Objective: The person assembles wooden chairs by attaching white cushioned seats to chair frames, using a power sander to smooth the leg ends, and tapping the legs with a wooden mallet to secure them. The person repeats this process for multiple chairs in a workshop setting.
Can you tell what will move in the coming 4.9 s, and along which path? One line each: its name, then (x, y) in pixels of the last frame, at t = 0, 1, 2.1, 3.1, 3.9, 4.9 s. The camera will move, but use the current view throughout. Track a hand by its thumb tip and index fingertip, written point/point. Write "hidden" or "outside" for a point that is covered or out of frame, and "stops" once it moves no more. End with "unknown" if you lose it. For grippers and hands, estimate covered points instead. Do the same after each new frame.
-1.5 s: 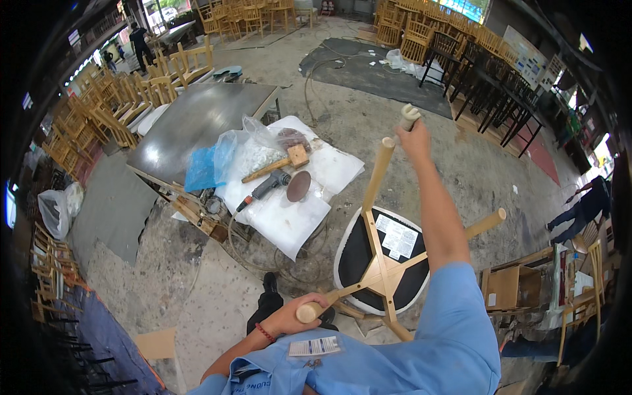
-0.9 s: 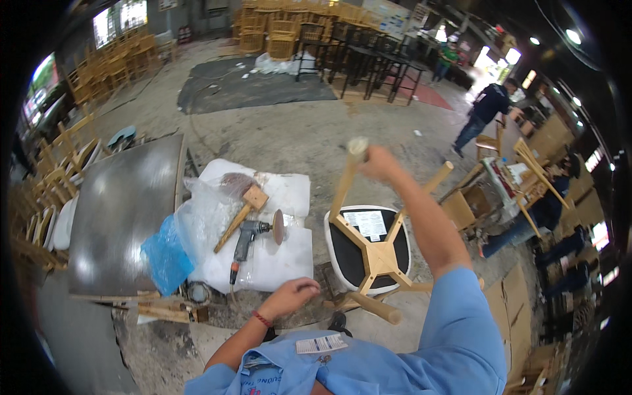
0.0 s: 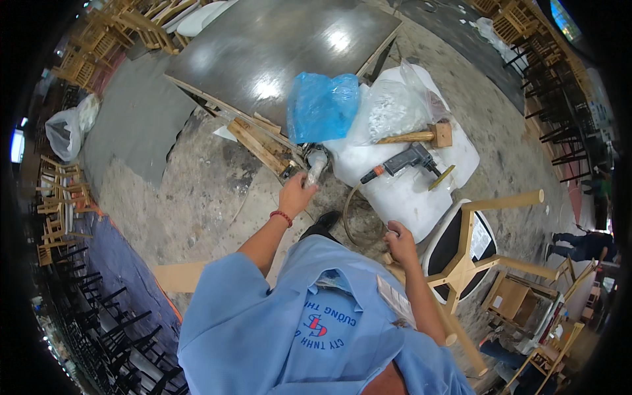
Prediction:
wooden mallet: (427, 136) (444, 138) (388, 232) (379, 259) (407, 351) (444, 356)
left hand: (318, 187)/(306, 176) (324, 168)/(314, 157) (393, 129)/(399, 113) (377, 104)/(378, 106) (375, 276)/(372, 278) (429, 357)/(424, 359)
right hand: (389, 232)/(390, 221) (424, 128)/(424, 129) (366, 258)/(371, 256) (366, 289)/(370, 284) (379, 362)/(380, 359) (428, 370)/(436, 368)

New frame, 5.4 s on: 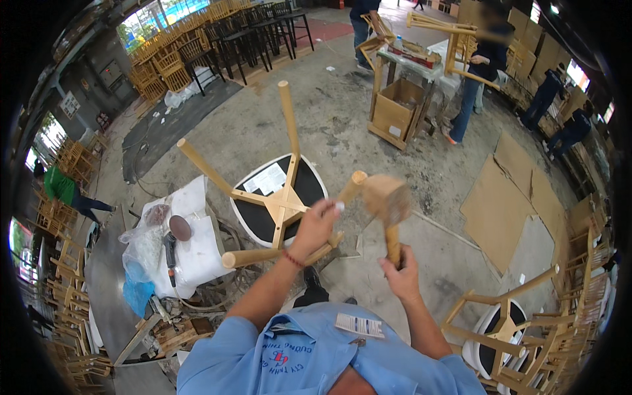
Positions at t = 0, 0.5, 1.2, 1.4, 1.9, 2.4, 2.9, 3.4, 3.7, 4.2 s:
wooden mallet: (390, 217) (409, 224) (390, 180) (392, 169) (545, 118) (453, 152) (353, 91) (316, 79) (309, 80) (314, 71)
small white plastic foot glide: (340, 206) (361, 173) (363, 176) stops
small white plastic foot glide: hidden hidden hidden hidden hidden hidden hidden (308, 111) (289, 99) (278, 79)
left hand: (341, 211)/(341, 209) (360, 172)/(366, 173) (361, 178)/(366, 173) (363, 178)/(368, 174) (364, 196)/(351, 183) (322, 192)/(326, 201) (332, 139)/(336, 141) (321, 122)/(326, 116) (300, 112)/(301, 112) (284, 86)/(289, 88)
right hand: (383, 259)/(389, 250) (402, 269)/(403, 255) (424, 220)/(424, 199) (426, 218)/(425, 193) (501, 196)/(503, 158) (452, 208)/(450, 204) (361, 137)/(367, 140) (320, 114)/(326, 114) (305, 107)/(310, 110) (323, 94)/(321, 101)

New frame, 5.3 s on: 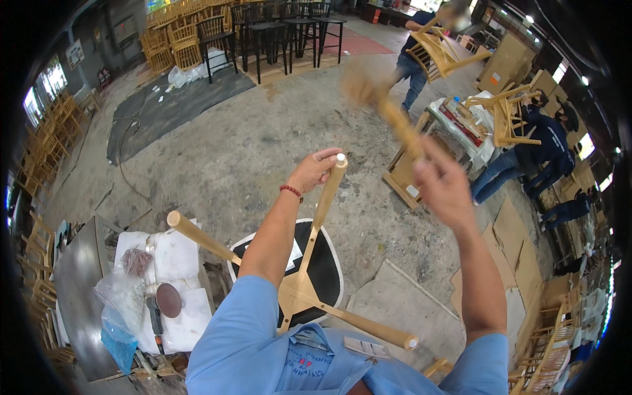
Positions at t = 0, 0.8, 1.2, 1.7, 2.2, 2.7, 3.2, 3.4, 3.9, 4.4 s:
wooden mallet: (385, 107) (395, 143) (483, 240) (469, 350) (360, 352) (216, 259) (216, 246) (214, 236) (176, 225) (171, 223)
small white plastic foot glide: hidden hidden hidden hidden outside (155, 308) (165, 215) (166, 215) (167, 220) (169, 224)
left hand: (336, 156)/(342, 153) (334, 164)/(336, 163) (324, 206)/(328, 209) (417, 379)/(417, 375) (279, 394)/(285, 376) (186, 288)/(190, 273) (185, 201)/(197, 195) (185, 202)/(198, 195) (187, 206)/(198, 196) (210, 227)/(207, 205)
right hand: (420, 165)/(421, 143) (415, 188)/(425, 168) (455, 309)/(460, 296) outside/(423, 383) outside/(308, 381) (214, 316)/(228, 316) (228, 301)/(233, 304) (228, 293)/(233, 292) (201, 267)/(211, 238) (195, 262)/(207, 250)

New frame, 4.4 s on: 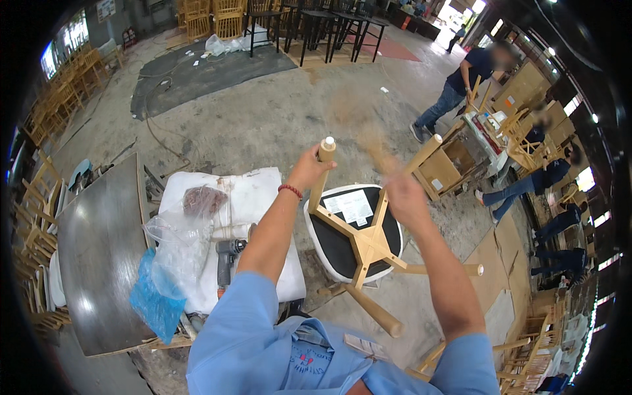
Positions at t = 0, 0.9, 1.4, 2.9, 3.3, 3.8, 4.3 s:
wooden mallet: (367, 136) (443, 260) (417, 367) (433, 365) (429, 366) (427, 357) (434, 347)
small white plastic foot glide: hidden hidden hidden (391, 365) (403, 326) stops
left hand: (331, 164)/(322, 147) (307, 199)/(308, 204) (363, 360)/(359, 365) (379, 350)/(383, 339) (396, 307)/(401, 302) (392, 310)/(399, 305) (392, 313)/(399, 305)
right hand: (408, 165)/(400, 163) (427, 298)/(424, 304) (377, 383)/(380, 383) (393, 383)/(390, 382) (394, 387)/(389, 389) (407, 387)/(408, 375) (428, 386)/(438, 368)

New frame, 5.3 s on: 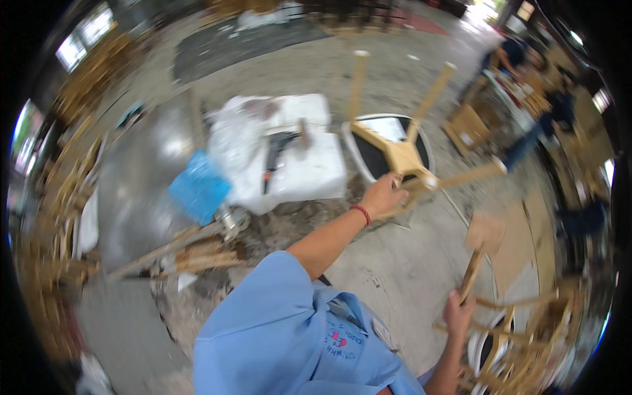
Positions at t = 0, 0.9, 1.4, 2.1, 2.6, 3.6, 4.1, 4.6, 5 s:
wooden chair with white cushioned seat: (398, 156) (398, 156) (398, 156) (408, 235) outside outside outside outside outside
wooden mallet: (479, 250) (279, 134) (263, 137) stops
left hand: (405, 195)/(399, 177) (227, 165)/(227, 164) (385, 197)/(395, 180) (495, 236)/(499, 229) (481, 370)/(480, 367) (459, 386)/(460, 382) (452, 348)/(452, 343) (470, 379)/(469, 370) (467, 392)/(466, 385)
right hand: (453, 290)/(454, 292) (268, 157)/(268, 164) (375, 267)/(374, 272) (315, 370)/(303, 367) outside outside outside outside outside

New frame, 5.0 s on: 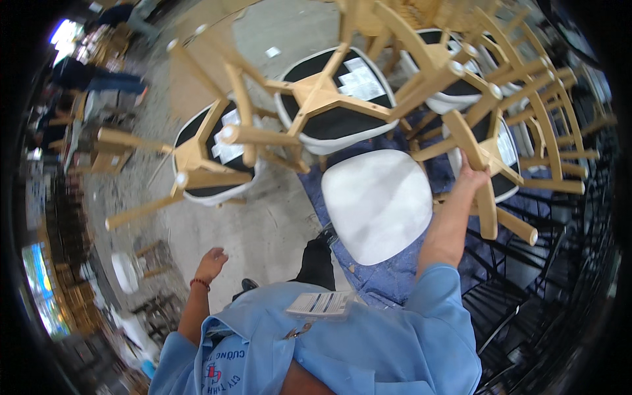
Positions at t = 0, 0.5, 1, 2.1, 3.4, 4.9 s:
left hand: (226, 255)/(222, 248) outside outside outside outside outside
right hand: (487, 164)/(480, 153) (344, 232)/(343, 229) (245, 301)/(249, 296) outside outside outside

